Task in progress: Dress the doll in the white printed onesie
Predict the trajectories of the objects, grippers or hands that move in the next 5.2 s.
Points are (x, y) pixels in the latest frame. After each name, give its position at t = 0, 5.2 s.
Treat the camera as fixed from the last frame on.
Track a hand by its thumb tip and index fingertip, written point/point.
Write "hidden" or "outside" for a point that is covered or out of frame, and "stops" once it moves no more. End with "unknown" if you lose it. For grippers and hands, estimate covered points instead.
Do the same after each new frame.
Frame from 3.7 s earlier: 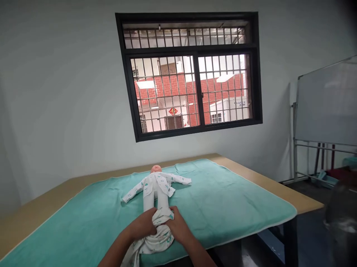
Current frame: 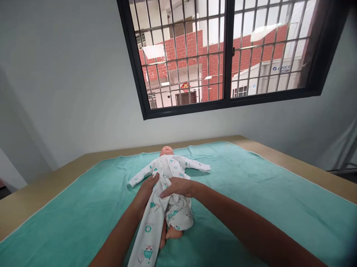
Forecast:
right hand: (163, 197)/(159, 193) (158, 157)/(155, 155)

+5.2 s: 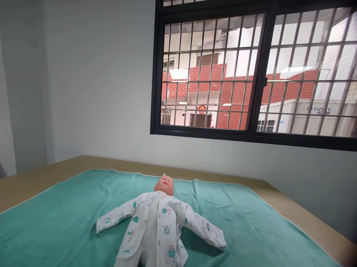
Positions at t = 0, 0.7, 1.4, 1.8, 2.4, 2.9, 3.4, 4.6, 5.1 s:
baby doll: (154, 222) (154, 222) (154, 222) (154, 222) (154, 222) (154, 222) (154, 222) (157, 210) (159, 209)
white printed baby pants: hidden hidden outside outside outside outside outside (146, 229) (154, 229)
white printed baby top: (158, 224) (158, 224) (158, 224) (158, 224) (158, 224) (155, 218) (155, 211) stops
right hand: (146, 193)/(143, 189) outside outside outside unknown

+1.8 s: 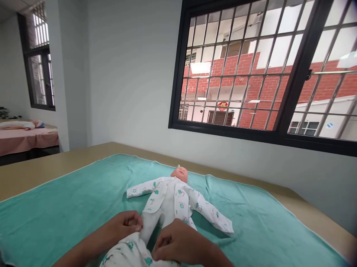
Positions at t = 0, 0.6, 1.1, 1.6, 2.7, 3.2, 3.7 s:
baby doll: (170, 200) (170, 200) (170, 200) (170, 200) (172, 193) (174, 192) (178, 194)
white printed baby pants: (133, 254) (152, 236) (150, 226) (160, 239) (163, 204) (170, 206) (176, 213)
white printed baby top: (173, 200) (173, 200) (172, 196) (175, 186) stops
left hand: (143, 226)/(139, 231) (154, 208)/(157, 211) (142, 189)/(142, 195) (151, 238)/(156, 225) unknown

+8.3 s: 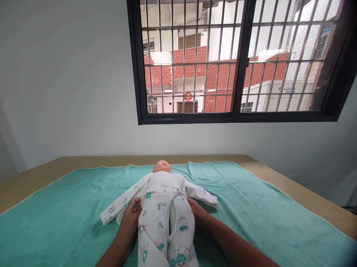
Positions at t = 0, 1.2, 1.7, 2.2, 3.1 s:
white printed baby pants: (166, 228) (158, 232) (159, 229) (168, 226) (170, 227)
right hand: (174, 210)/(171, 201) (178, 217)/(177, 218) (175, 211)/(176, 215) (181, 205)/(186, 211) (186, 193)/(187, 198)

